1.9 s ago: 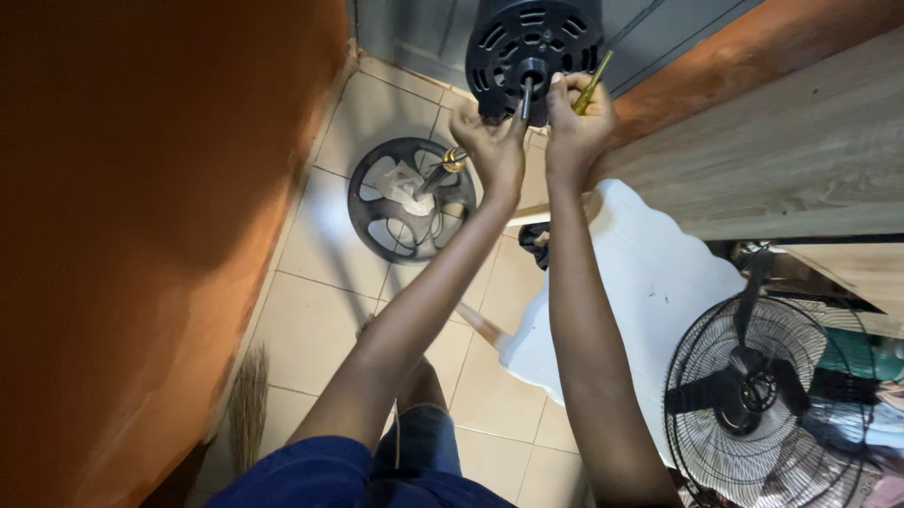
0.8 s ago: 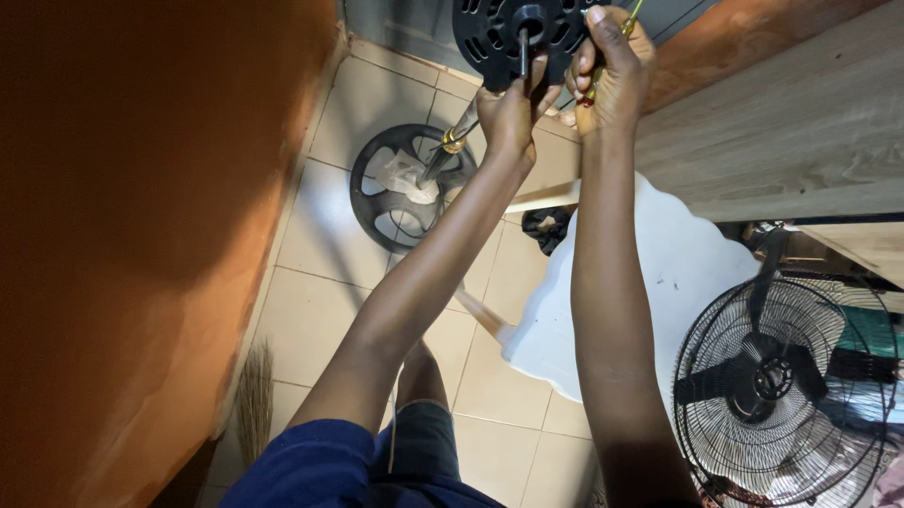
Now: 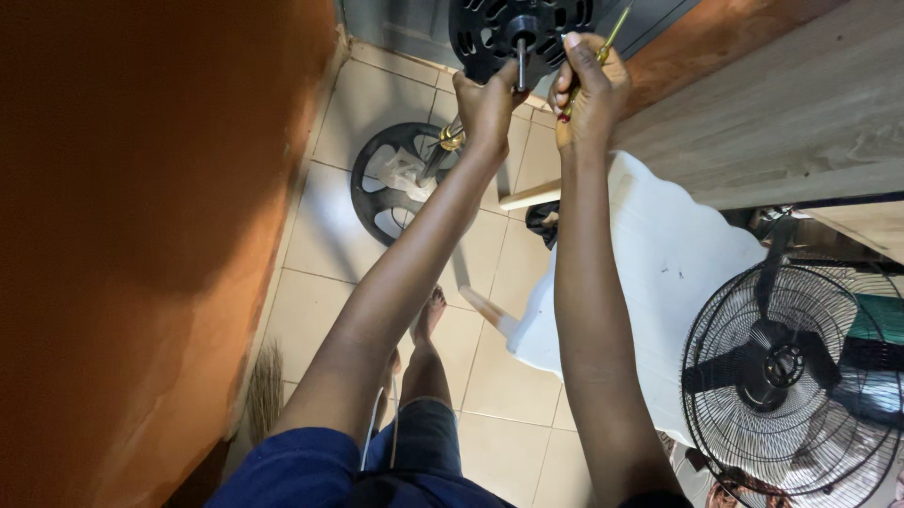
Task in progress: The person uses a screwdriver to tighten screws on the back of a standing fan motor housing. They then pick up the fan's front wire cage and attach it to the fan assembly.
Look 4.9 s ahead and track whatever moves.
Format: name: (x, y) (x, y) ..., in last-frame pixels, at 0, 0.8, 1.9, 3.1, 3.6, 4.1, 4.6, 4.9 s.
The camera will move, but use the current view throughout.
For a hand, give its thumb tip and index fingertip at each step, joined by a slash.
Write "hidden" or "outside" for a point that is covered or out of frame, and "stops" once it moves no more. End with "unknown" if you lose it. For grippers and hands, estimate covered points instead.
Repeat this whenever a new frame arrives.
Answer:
yellow-green screwdriver: (599, 59) (592, 69) (606, 61) (598, 59) (589, 66) (566, 89) stops
left hand: (517, 60)/(504, 62) (521, 50)/(467, 25) (538, 61)/(457, 16) (541, 62)/(558, 29) (535, 60)/(552, 31) (552, 60)/(551, 31) stops
right hand: (574, 39)/(573, 45) (573, 47)/(568, 50) (587, 37)/(583, 33) (570, 38)/(569, 44) (569, 55)/(563, 33) (560, 99)/(567, 90) (567, 99)/(572, 83) (564, 95)/(567, 81)

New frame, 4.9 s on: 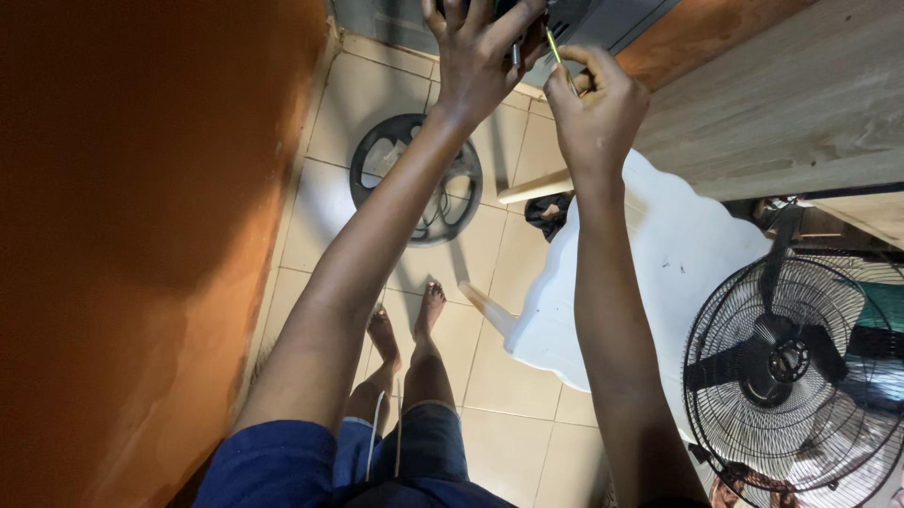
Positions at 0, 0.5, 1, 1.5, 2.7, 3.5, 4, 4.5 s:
yellow-green screwdriver: (562, 66) (558, 64) (553, 58) (550, 52) (553, 74) (551, 76) (548, 58) (547, 80)
right hand: (559, 69)/(561, 55) (554, 71)/(557, 57) (549, 71)/(556, 60) (549, 63)/(557, 59) (546, 81)/(563, 69) (549, 77)/(564, 67) (544, 72)/(555, 66) (545, 93)/(559, 70)

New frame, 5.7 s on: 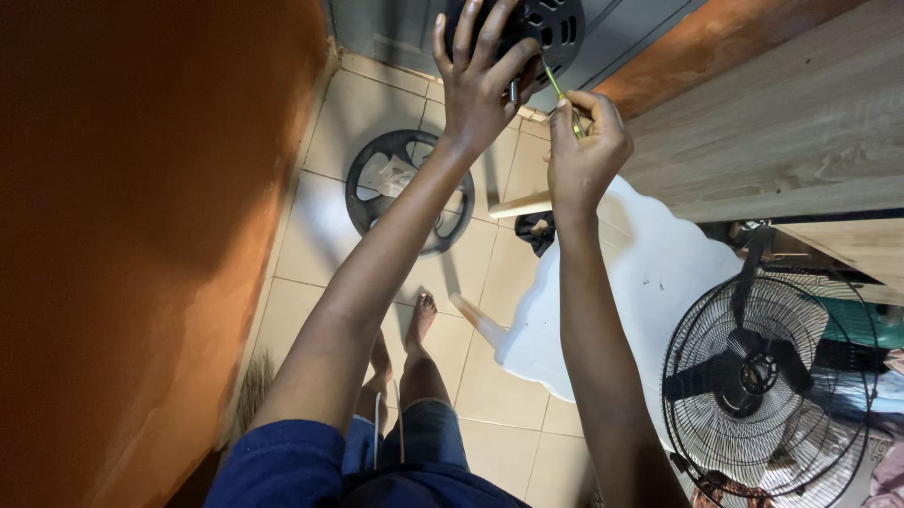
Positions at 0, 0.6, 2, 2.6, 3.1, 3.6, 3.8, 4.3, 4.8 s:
yellow-green screwdriver: (562, 99) (560, 97) (543, 85) (553, 97) (553, 92) (557, 98) (558, 98) (554, 92) (556, 102)
left hand: (541, 63)/(535, 51) (542, 61)/(537, 53) (535, 58)/(532, 48) (526, 71)/(538, 58) (515, 79)/(539, 57) stops
right hand: (563, 104)/(564, 100) (560, 105)/(563, 96) (538, 97)/(551, 94) (548, 107)/(560, 99) stops

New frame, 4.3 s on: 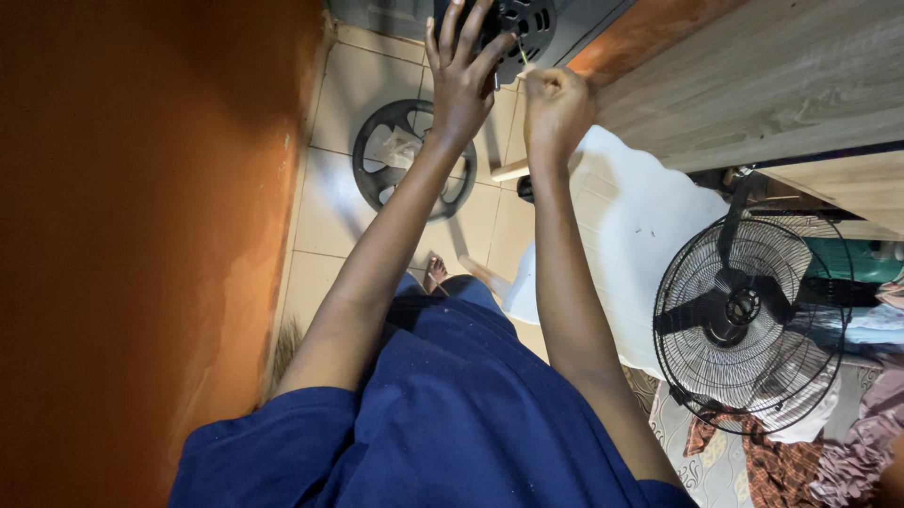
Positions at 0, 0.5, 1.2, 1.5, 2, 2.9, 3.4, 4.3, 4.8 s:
yellow-green screwdriver: (527, 65) (529, 75) (533, 92) (531, 70) (528, 80) (531, 102) (517, 85) (663, 229) (661, 217)
left hand: (490, 59)/(511, 37) (490, 60)/(509, 38) (491, 58)/(509, 39) (491, 63)/(511, 40) (488, 67)/(510, 43) (489, 61)/(506, 43) (481, 70)/(503, 49) (443, 124)/(413, 98) (462, 91)/(450, 80)
right hand: (526, 73)/(541, 75) (523, 77)/(535, 73) (528, 78)/(530, 76) (531, 76)/(537, 71) (521, 83)/(533, 77) (527, 78)/(526, 79) (523, 82)/(517, 84) (660, 225)/(663, 227) (654, 211)/(660, 214)

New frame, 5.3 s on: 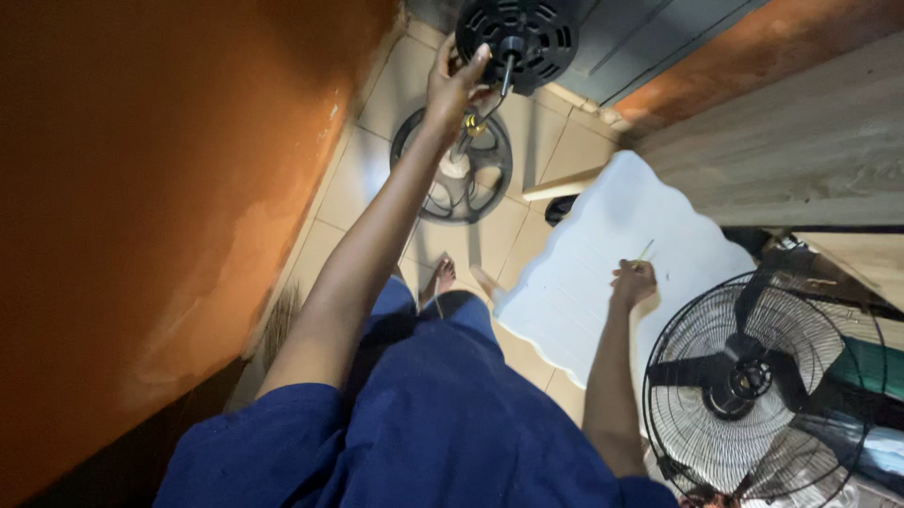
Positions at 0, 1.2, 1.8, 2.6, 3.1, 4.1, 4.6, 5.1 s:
yellow-green screwdriver: (643, 257) (524, 87) (503, 98) (501, 102) (492, 109) (496, 91) (505, 72) (507, 75)
small metal screw: hidden (505, 47) (512, 47) (502, 40) (493, 34) (497, 28) (497, 10) (496, 16)
left hand: (483, 56)/(468, 39) (496, 33)/(479, 45) (497, 52)/(477, 28) (490, 58)/(493, 36) (493, 52)/(491, 35) (495, 44)/(496, 28) (489, 36)/(494, 22) (493, 35)/(496, 16)
right hand: (623, 259)/(628, 259) (516, 65)/(519, 55) (523, 60)/(516, 55) (515, 55)/(504, 70) (486, 102)/(491, 85) (498, 92)/(503, 90) (505, 82)/(510, 81) (507, 85)/(510, 83)

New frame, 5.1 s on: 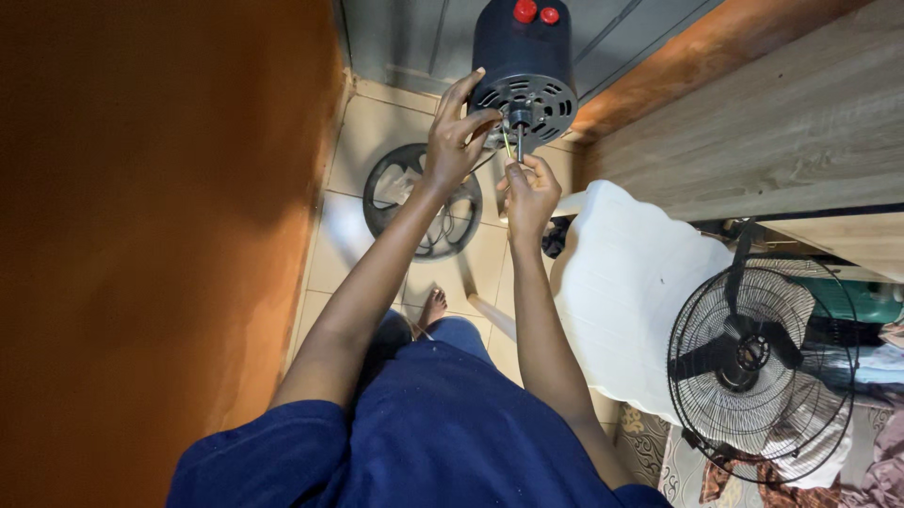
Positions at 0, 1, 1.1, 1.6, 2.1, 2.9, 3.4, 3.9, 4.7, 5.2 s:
yellow-green screwdriver: (508, 152) (507, 153) (507, 151) (505, 174) (503, 156) (501, 162) (507, 153) (506, 158) (501, 169) (510, 156)

